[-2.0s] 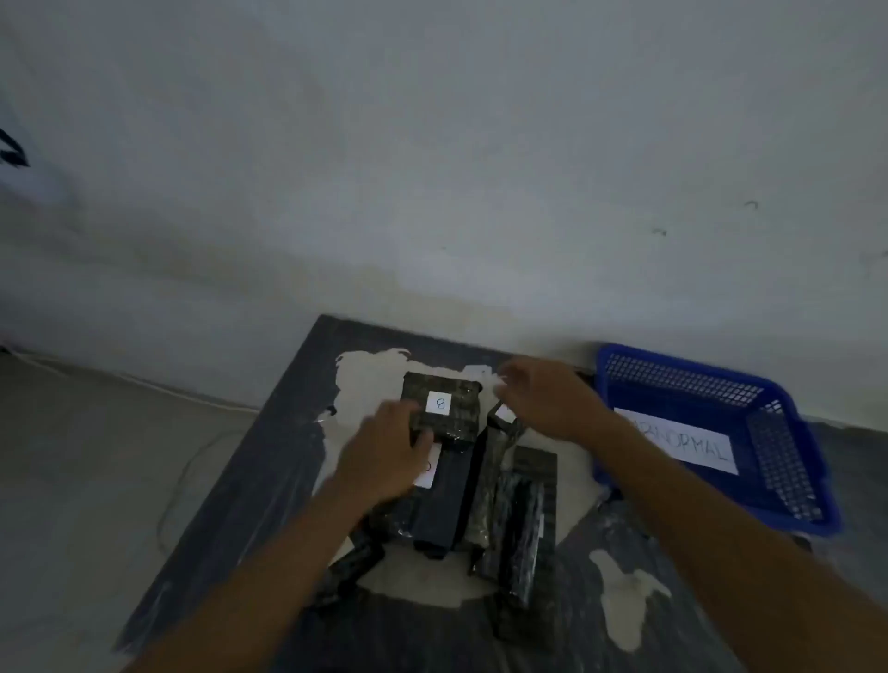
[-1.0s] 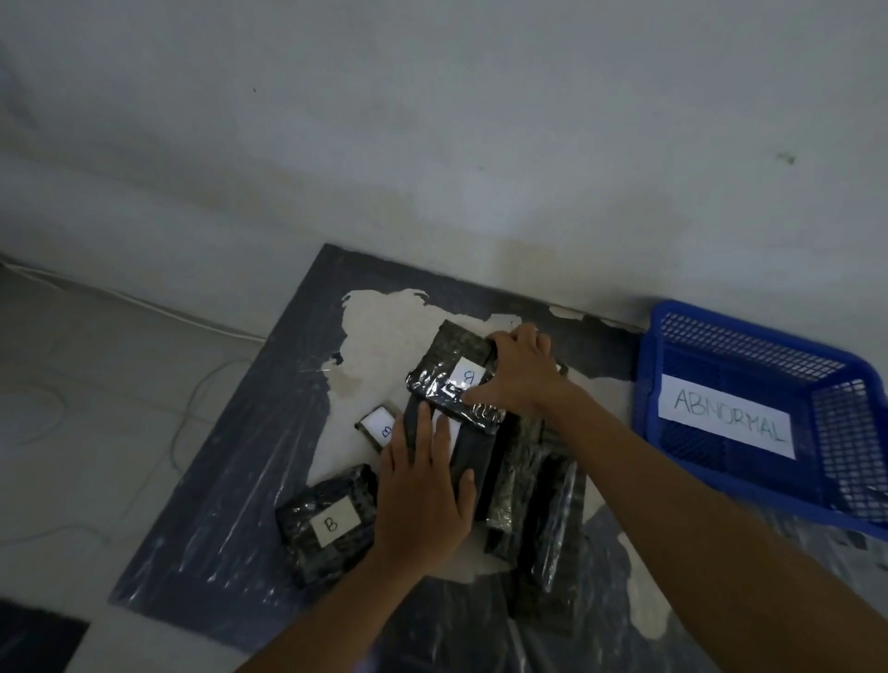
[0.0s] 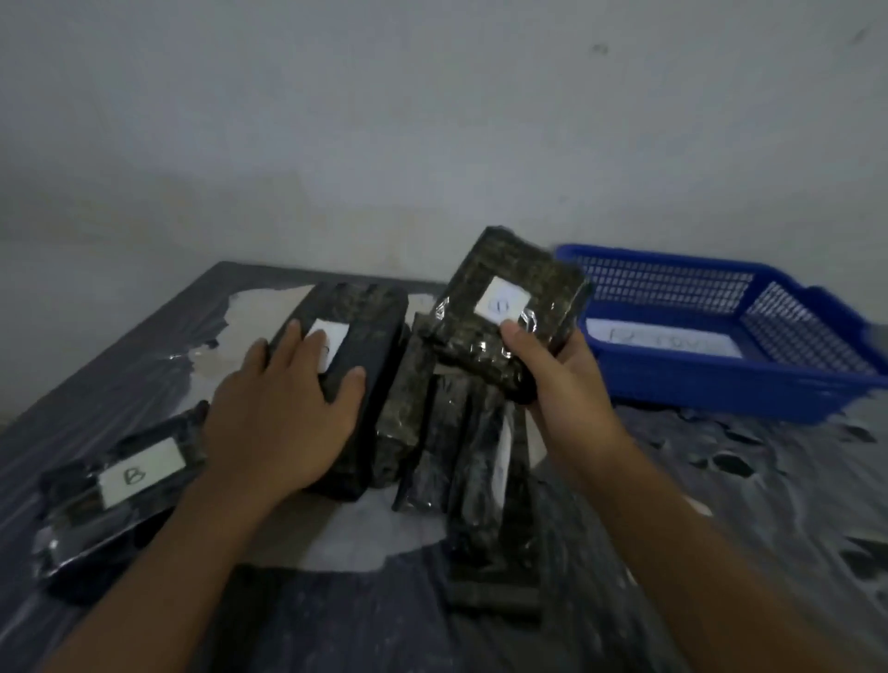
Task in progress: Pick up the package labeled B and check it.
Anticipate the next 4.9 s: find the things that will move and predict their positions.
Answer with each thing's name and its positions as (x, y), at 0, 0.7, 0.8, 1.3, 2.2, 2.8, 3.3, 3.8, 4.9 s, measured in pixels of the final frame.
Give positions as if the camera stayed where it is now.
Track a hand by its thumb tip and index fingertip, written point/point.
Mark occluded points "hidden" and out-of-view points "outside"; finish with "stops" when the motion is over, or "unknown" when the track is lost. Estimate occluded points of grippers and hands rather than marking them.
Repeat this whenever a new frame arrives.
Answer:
small square black wrapped package labeled B: (506, 308) (602, 403) (626, 444) (578, 438) (552, 449) (554, 447) (549, 443) (552, 434) (551, 414)
left hand: (356, 370)/(321, 332) (552, 402)/(545, 371) (563, 422)/(561, 396) (538, 414)/(540, 387) (503, 406)/(525, 392) (517, 408)/(513, 376) (524, 412)/(512, 373) (518, 408)/(523, 382) (522, 433)/(515, 377)
right hand: (500, 326)/(515, 308) (753, 396)/(641, 378) (772, 403)/(657, 395) (598, 415)/(594, 394) (594, 411)/(571, 403) (568, 417)/(574, 405) (575, 414)/(569, 392) (591, 416)/(574, 388) (551, 443)/(572, 384)

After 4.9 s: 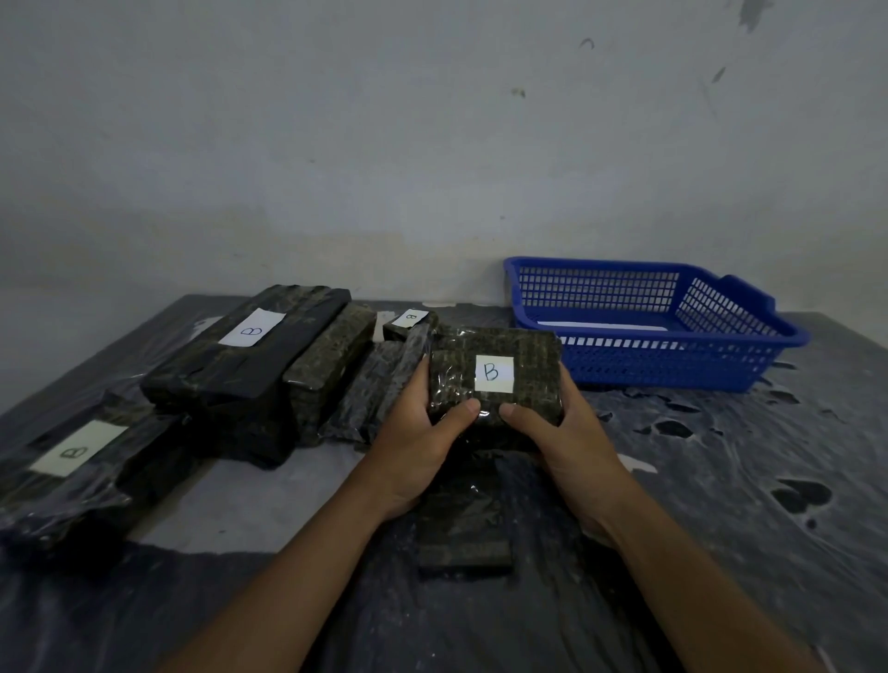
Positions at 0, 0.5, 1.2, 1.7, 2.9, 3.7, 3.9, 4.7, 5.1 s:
small square black wrapped package labeled B: (494, 377) (496, 367) (503, 374) (493, 385) (498, 390) stops
left hand: (474, 404)/(465, 356) (471, 400)/(446, 342) (465, 397)/(468, 356) (471, 377)/(468, 374) (485, 391)/(472, 373) (467, 380)/(447, 343) (462, 395)/(464, 358) (459, 388)/(479, 380) (461, 392)/(479, 377)
right hand: (499, 410)/(516, 358) (508, 401)/(521, 359) (557, 357)/(524, 350) (555, 355)/(514, 365) (504, 396)/(516, 378) (522, 391)/(510, 376) (522, 393)/(514, 373) stops

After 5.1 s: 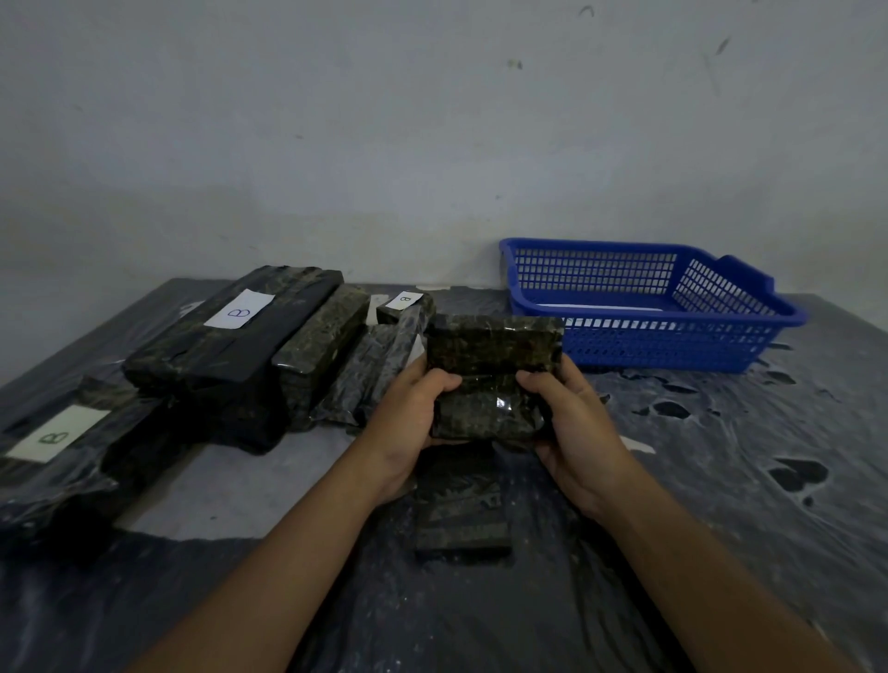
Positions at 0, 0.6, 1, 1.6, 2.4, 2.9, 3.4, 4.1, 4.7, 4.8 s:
small square black wrapped package labeled B: (494, 377) (496, 383) (493, 379) (492, 376) (497, 363) (496, 364) (495, 365) (519, 328) (495, 358) (495, 360)
left hand: (457, 373)/(476, 358) (459, 378)/(476, 357) (460, 379)/(479, 364) (458, 376)/(472, 348) (470, 359)/(465, 336) (466, 359)/(468, 339) (467, 363)/(470, 340) (441, 339)/(432, 301) (461, 360)/(465, 339) (461, 359)/(467, 342)
right hand: (517, 374)/(510, 349) (518, 381)/(510, 350) (518, 381)/(509, 353) (517, 379)/(511, 351) (531, 343)/(521, 330) (519, 357)/(521, 335) (519, 360)/(522, 334) (529, 360)/(534, 334) (527, 350)/(510, 347) (528, 356)/(508, 352)

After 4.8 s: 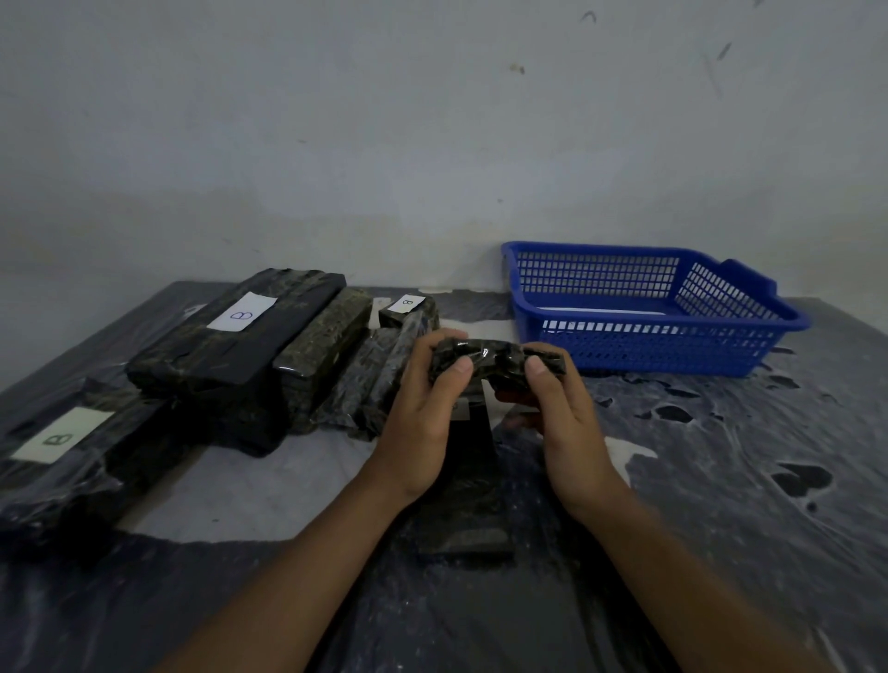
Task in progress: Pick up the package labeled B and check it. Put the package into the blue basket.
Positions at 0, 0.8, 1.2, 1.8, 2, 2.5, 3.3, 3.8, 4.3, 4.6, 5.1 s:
small square black wrapped package labeled B: (497, 364) (496, 378) (498, 379) (498, 382) (486, 358) (508, 334) (491, 365) (499, 373) (464, 368) (484, 356) (568, 301)
left hand: (463, 363)/(469, 346) (464, 376)/(484, 365) (463, 384)/(486, 368) (465, 382)/(487, 367) (450, 357)/(470, 341) (428, 332)/(431, 309) (468, 371)/(469, 349) (480, 382)/(477, 357) (419, 373)/(437, 333) (432, 352)/(447, 334) (484, 308)/(507, 304)
right hand: (530, 360)/(510, 356) (533, 379)/(511, 366) (524, 383)/(513, 375) (531, 382)/(511, 372) (558, 347)/(539, 330) (524, 366)/(535, 336) (523, 377)/(507, 354) (518, 386)/(519, 373) (471, 424)/(502, 371) (461, 430)/(520, 371) (533, 361)/(597, 311)

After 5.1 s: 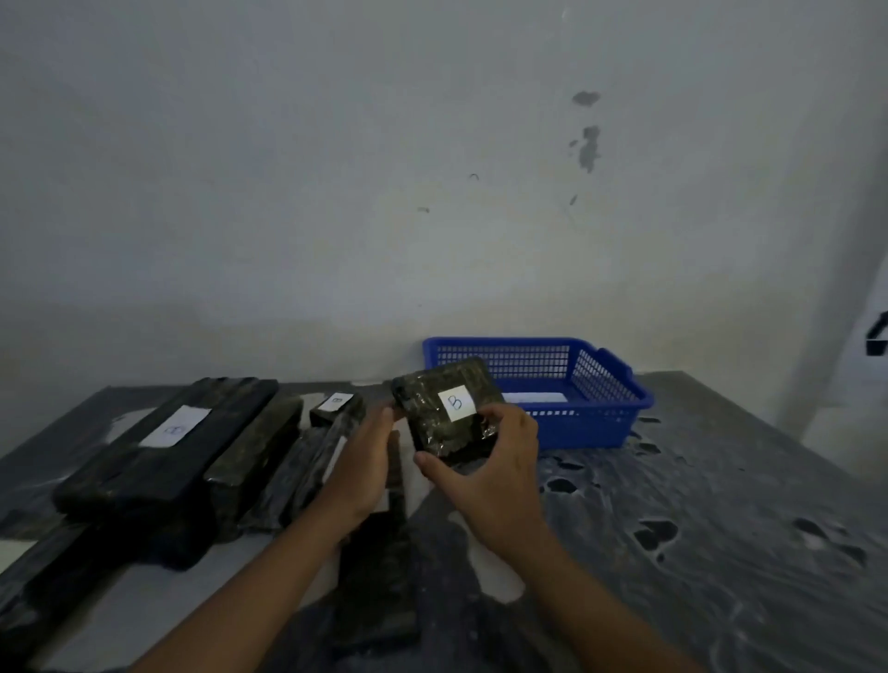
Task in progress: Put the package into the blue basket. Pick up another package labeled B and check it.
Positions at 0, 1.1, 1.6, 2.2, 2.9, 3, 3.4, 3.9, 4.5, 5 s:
small square black wrapped package labeled B: (451, 408) (538, 376) (533, 376) (537, 380) (543, 386) stops
long flat black wrapped package labeled B: (377, 555) (377, 555) (377, 555) (377, 555) (364, 508) (369, 503) (437, 481) (391, 495) (374, 472) (377, 486)
left hand: (393, 411)/(415, 404) (446, 443)/(440, 404) (444, 448)/(440, 410) (422, 437)/(429, 409) (287, 555)/(313, 555) (287, 554)/(314, 554) (307, 509)/(326, 506) (290, 454)/(309, 443) (289, 454)/(293, 440) (337, 476)/(292, 450)
right hand: (427, 458)/(480, 410) (522, 394)/(562, 366) (522, 398)/(546, 371) (454, 380)/(469, 369) (327, 581)/(412, 515) (339, 572)/(409, 520) (441, 589)/(470, 478) (468, 495)/(498, 438) (457, 450)/(475, 431) (414, 465)/(492, 420)

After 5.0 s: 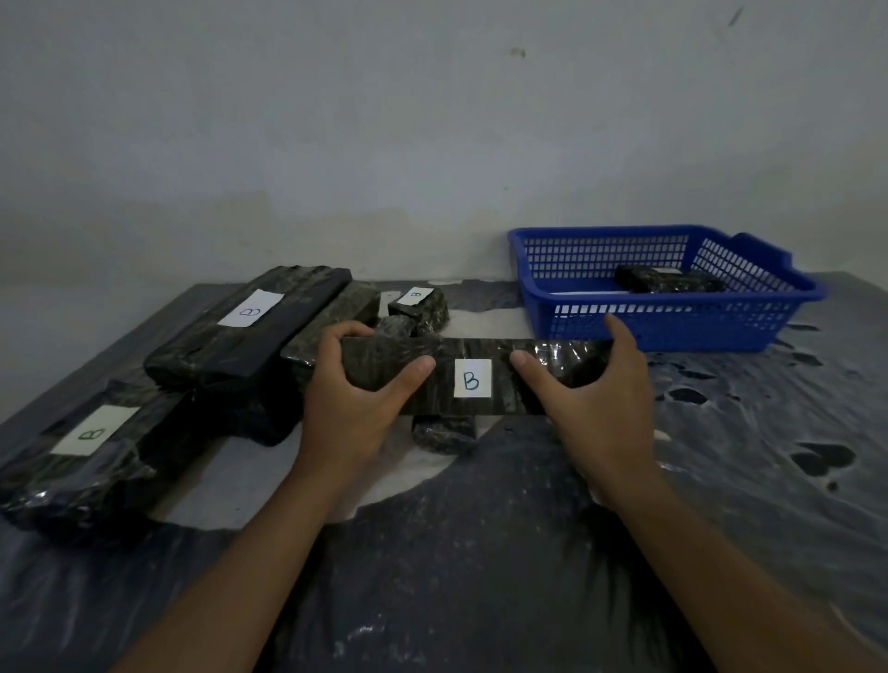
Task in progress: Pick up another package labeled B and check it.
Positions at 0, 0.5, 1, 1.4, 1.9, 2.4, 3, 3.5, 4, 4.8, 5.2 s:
long flat black wrapped package labeled B: (473, 377) (463, 381) (460, 380) (446, 369) (467, 372) (473, 351) (474, 346) (469, 351) (477, 358) (461, 348) (475, 339)
left hand: (427, 365)/(376, 336) (423, 369)/(364, 335) (431, 389)/(357, 320) (414, 389)/(329, 313) (392, 362)/(359, 329) (366, 342)/(368, 317) (365, 340)/(371, 339) (399, 353)/(363, 339) (435, 367)/(375, 345) (386, 348)/(316, 304) (390, 359)/(350, 309)
right hand: (516, 357)/(609, 313) (503, 385)/(586, 318) (498, 411)/(568, 324) (546, 381)/(568, 322) (567, 349)/(579, 316) (583, 343)/(590, 319) (609, 329)/(590, 338) (552, 345)/(584, 337) (518, 359)/(614, 322) (595, 340)/(560, 342) (609, 349)/(593, 327)

